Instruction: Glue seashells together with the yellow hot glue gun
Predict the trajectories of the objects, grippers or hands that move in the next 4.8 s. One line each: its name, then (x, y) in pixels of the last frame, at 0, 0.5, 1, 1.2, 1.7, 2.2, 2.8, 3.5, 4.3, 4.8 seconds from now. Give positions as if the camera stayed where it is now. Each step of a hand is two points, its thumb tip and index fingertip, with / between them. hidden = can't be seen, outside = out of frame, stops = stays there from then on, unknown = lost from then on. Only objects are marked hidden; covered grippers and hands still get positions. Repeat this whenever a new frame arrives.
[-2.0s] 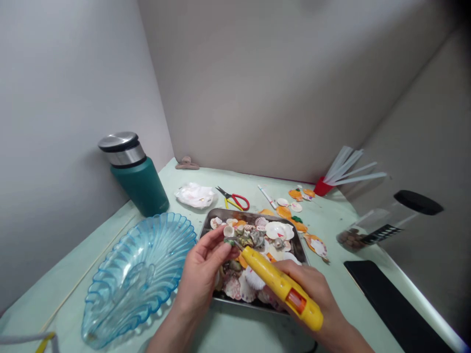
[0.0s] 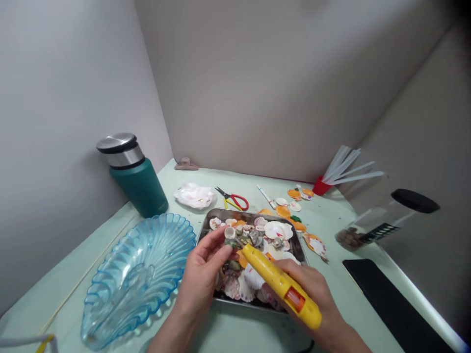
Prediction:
yellow hot glue gun: (280, 283) (281, 277) (282, 276) (282, 277) (283, 277) (283, 278) (282, 278) (281, 274) (286, 268) (287, 269)
right hand: (270, 287)/(269, 278) (268, 285)/(273, 283) (268, 284)/(275, 284) (268, 284)/(275, 285) (270, 285)/(277, 288) (266, 287)/(274, 287) (268, 286)/(271, 282) (268, 284)/(274, 283) (270, 279)/(281, 285) (272, 282)/(282, 287)

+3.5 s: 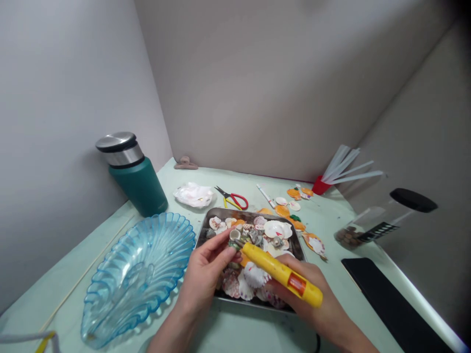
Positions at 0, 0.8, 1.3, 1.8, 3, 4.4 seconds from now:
yellow hot glue gun: (281, 273) (286, 267) (287, 267) (292, 264) (293, 257) (293, 256)
small green and white shell cluster: (235, 239) (233, 238) (233, 238) (232, 237) (163, 238) (157, 239)
left hand: (234, 246)/(233, 229) (232, 244)/(230, 227) (231, 243)/(229, 227) (230, 243)/(228, 227) (157, 239)/(162, 229) (146, 233)/(150, 231)
right hand: (268, 282)/(274, 281) (270, 278)/(281, 283) (271, 280)/(281, 285) (274, 274)/(282, 279) (275, 269)/(275, 258) (277, 269)/(275, 259)

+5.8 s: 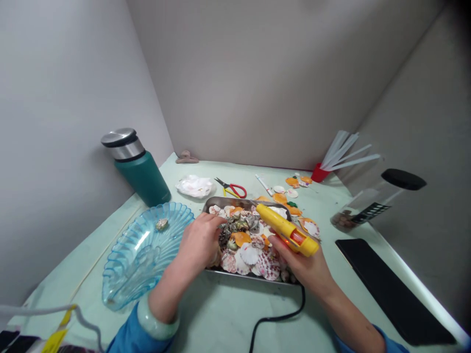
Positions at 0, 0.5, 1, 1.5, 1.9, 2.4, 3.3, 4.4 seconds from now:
yellow hot glue gun: (286, 228) (286, 229) (285, 229) (285, 230) (285, 230) (285, 230) (284, 229) (256, 207)
tiny gray seashell: hidden hidden hidden hidden hidden (215, 225) (212, 224) (230, 226)
left hand: (218, 229)/(227, 225) (204, 247)/(211, 250) (208, 244)/(211, 251) (208, 226)/(213, 228) (211, 231)/(217, 234) (209, 224)/(215, 226) (214, 221)/(216, 216) (230, 232)/(228, 223)
right hand: (272, 239)/(273, 235) (271, 239)/(273, 237) (270, 239)/(274, 238) (270, 238)/(273, 236) (271, 239)/(272, 233) (271, 238)/(274, 237) (270, 237)/(272, 236) (241, 227)/(243, 220)

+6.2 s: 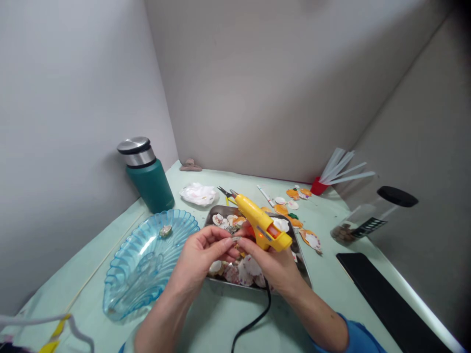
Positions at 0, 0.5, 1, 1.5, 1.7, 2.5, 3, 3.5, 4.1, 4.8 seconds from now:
yellow hot glue gun: (261, 223) (266, 224) (266, 225) (269, 218) (287, 222) (294, 228) (292, 228) (276, 224) (278, 220) (271, 253)
tiny gray seashell: (235, 239) (239, 237) (238, 238) (222, 231) (215, 229) hidden hidden hidden hidden hidden
tiny gray spiral seashell: hidden hidden hidden hidden hidden (228, 243) (232, 237) (248, 243) (238, 234) (231, 229)
left hand: (236, 238)/(232, 240) (237, 237)/(232, 237) (239, 238)/(232, 239) (224, 235)/(224, 234) (212, 233)/(218, 232) (223, 248)/(230, 246) (229, 240)/(230, 236) (247, 248)/(246, 239) (237, 233)/(235, 234) (231, 230)/(226, 231)
right hand: (240, 239)/(241, 231) (244, 238)/(245, 228) (244, 237)/(244, 229) (250, 232)/(252, 224) (265, 232)/(269, 227) (275, 236)/(277, 236) (273, 237)/(276, 233) (253, 236)/(257, 229) (258, 231)/(261, 228) (258, 259)/(257, 258)

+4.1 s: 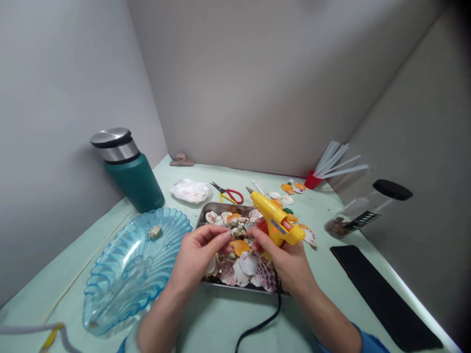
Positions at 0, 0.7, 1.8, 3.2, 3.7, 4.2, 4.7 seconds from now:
yellow hot glue gun: (276, 219) (268, 254) (267, 256) (264, 260) (258, 263) stops
tiny gray spiral seashell: (233, 234) (226, 229) stops
left hand: (232, 234)/(230, 235) (225, 231)/(221, 232) stops
right hand: (254, 232)/(257, 227) (254, 261)/(254, 259) (257, 261)/(253, 256) (255, 265)/(253, 261) (255, 265)/(251, 261) (254, 265)/(249, 257) (253, 263)/(250, 256)

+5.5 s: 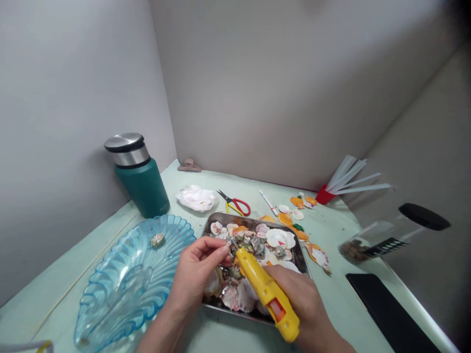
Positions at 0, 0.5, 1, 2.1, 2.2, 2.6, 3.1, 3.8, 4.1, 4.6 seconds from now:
left hand: (229, 248)/(225, 248) (229, 247)/(226, 248) (229, 247)/(226, 248) (227, 252)/(230, 254) (226, 252)/(229, 255) (224, 251)/(229, 254) (223, 257)/(233, 251) (222, 256)/(233, 248) (224, 251)/(228, 248) (228, 251)/(229, 248)

